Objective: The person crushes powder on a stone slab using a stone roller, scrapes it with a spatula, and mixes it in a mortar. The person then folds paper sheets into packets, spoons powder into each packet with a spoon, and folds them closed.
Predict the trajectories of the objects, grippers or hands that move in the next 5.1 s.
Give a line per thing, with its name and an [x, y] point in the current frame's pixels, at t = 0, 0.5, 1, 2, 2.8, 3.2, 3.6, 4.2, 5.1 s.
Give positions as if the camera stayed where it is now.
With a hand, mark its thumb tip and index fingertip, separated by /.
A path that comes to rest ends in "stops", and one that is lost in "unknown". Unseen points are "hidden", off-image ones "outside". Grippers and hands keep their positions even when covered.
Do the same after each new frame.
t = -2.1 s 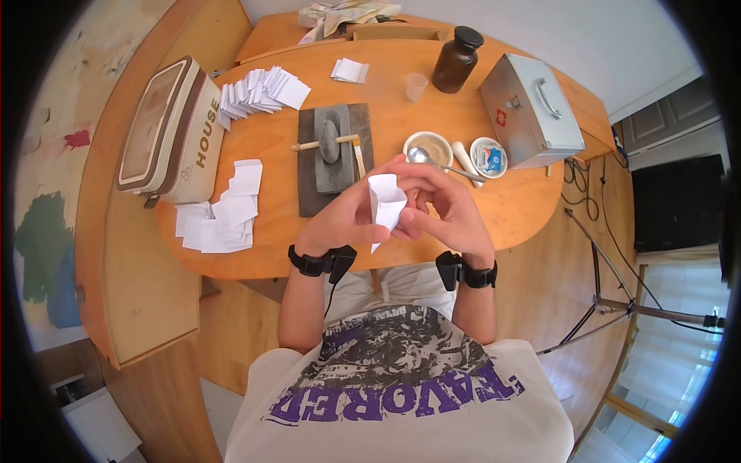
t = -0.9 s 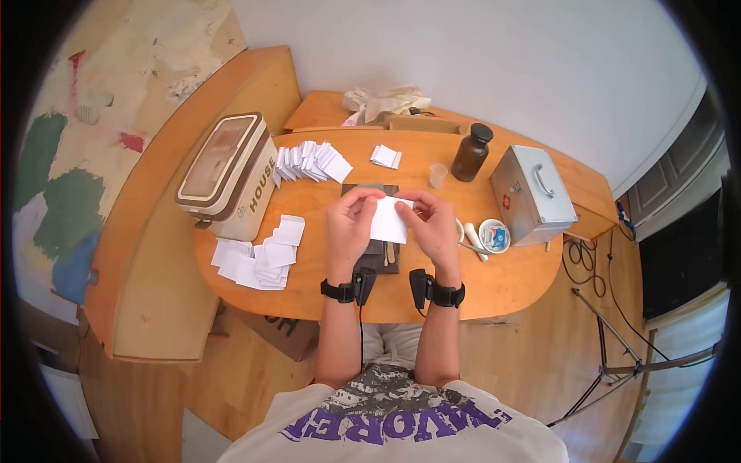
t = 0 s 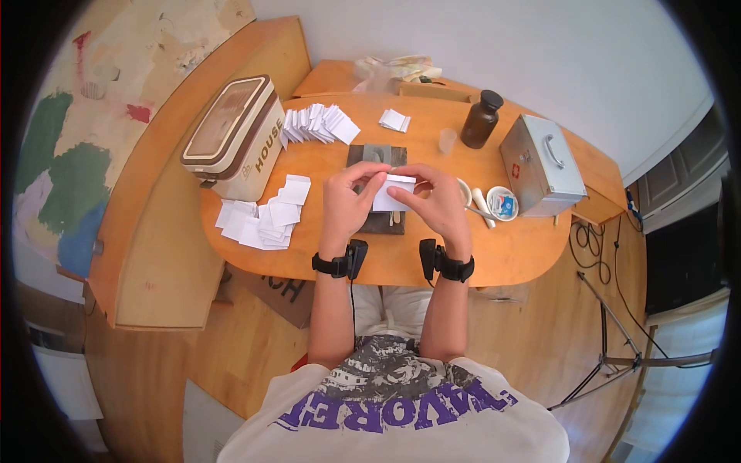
white paper packet: [393, 193] [391, 212] [329, 132] [342, 122] stops
white paper packet: [282, 213] [282, 213] hidden hidden hidden hidden hidden [287, 169] [372, 217]
left hand: [384, 174]/[385, 169] [377, 199]/[377, 194] [316, 129]/[313, 125] [342, 132]/[346, 121] [342, 125]/[339, 122] [318, 125]/[314, 116] [296, 197]/[279, 187] [284, 175]/[279, 175] [389, 220]/[392, 210]
right hand: [400, 183]/[400, 175] [398, 195]/[398, 194] [437, 177]/[432, 171] [445, 174]/[439, 173] [438, 172]/[432, 170] [440, 168]/[432, 175] [408, 188]/[408, 191] [403, 198]/[401, 198] [391, 210]/[390, 199]

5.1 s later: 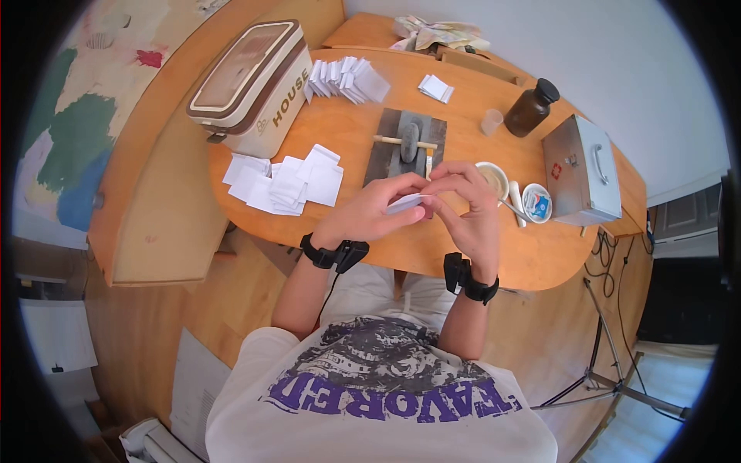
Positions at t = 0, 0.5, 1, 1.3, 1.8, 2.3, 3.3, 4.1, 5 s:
white paper packet: [404, 204] [425, 205] [442, 190] [454, 177] [453, 163] [466, 159] [467, 167] stops
metal spoon: [506, 204] [506, 204] [506, 204] [506, 204] [506, 204] [511, 189] [516, 181] [524, 165] [519, 184]
left hand: [425, 212]/[429, 200] [432, 214]/[434, 192] [443, 218]/[450, 180] [444, 194]/[445, 151] [463, 182]/[456, 144] [472, 180]/[467, 145] [469, 186]/[471, 150] stops
right hand: [428, 200]/[429, 187] [431, 212]/[429, 195] [440, 205]/[444, 185] [445, 188]/[453, 175] [537, 197]/[551, 193] [528, 200]/[529, 200] [522, 185]/[519, 185] [523, 186]/[523, 179] [524, 188]/[521, 186]

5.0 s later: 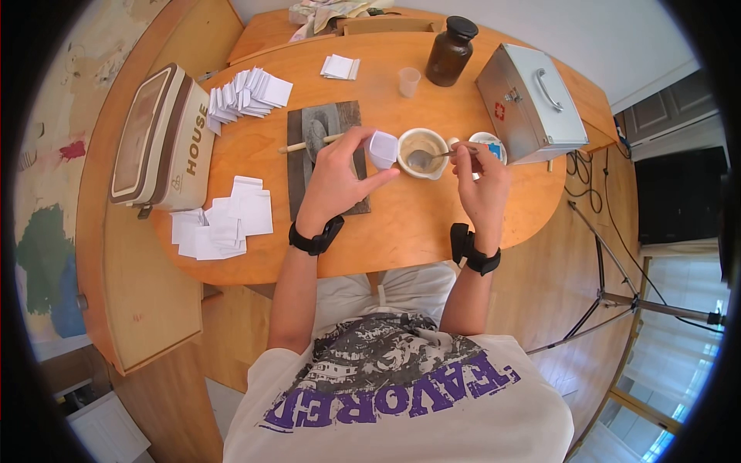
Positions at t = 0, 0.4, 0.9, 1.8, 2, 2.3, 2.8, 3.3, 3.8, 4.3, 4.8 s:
metal spoon: [441, 155] [455, 138] [408, 149] [455, 151] [460, 143] [423, 143] [431, 144] [443, 160] [443, 140] [403, 152] [433, 156]
right hand: [460, 148]/[456, 147] [501, 143]/[488, 139] [452, 157]/[452, 148] [481, 148]/[476, 147] [494, 145]/[484, 142] [472, 149]/[465, 143] [478, 146]/[474, 140] [469, 152]/[467, 151] [494, 145]/[481, 139] [450, 159]/[449, 150] [465, 150]/[462, 145]

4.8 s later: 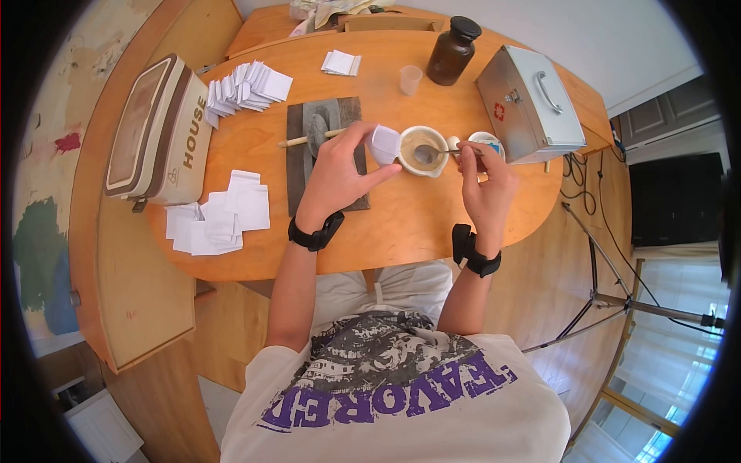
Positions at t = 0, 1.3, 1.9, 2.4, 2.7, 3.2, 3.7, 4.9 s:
metal spoon: [446, 152] [430, 143] [440, 154] [460, 140] [430, 143] [448, 147] stops
right hand: [467, 148]/[464, 144] [458, 156]/[457, 148] [462, 149]/[458, 146] [499, 146]/[485, 140] [460, 155]/[456, 147] [470, 146]/[466, 142] stops

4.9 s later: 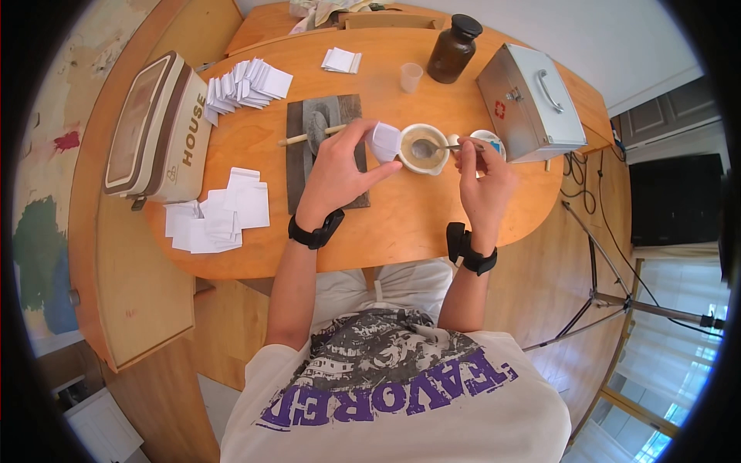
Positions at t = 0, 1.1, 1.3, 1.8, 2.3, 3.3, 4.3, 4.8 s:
metal spoon: [447, 147] [425, 145] [440, 139] [444, 146] [453, 144] [416, 153] [444, 152] [441, 140]
right hand: [468, 143]/[464, 140] [449, 157]/[449, 150] [467, 154]/[466, 146] [462, 145]/[460, 141] [479, 142]/[471, 141] [444, 162]/[438, 154] [468, 145]/[462, 144] [472, 150]/[464, 143]

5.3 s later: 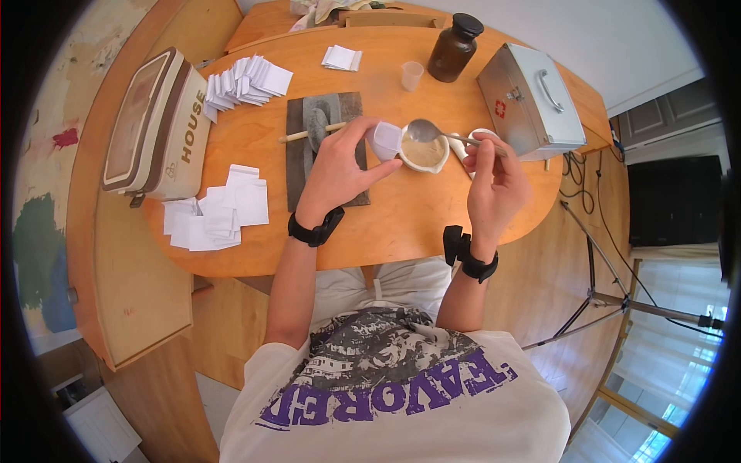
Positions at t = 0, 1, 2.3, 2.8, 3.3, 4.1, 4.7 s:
metal spoon: [453, 137] [454, 137] [445, 150] [438, 141] [449, 142] [441, 152] [449, 149]
right hand: [485, 142]/[479, 137] [490, 147]/[480, 140] [473, 144]/[465, 144] [476, 150]/[470, 142] [476, 144]/[471, 138] [461, 147]/[457, 145] [479, 145]/[470, 144]

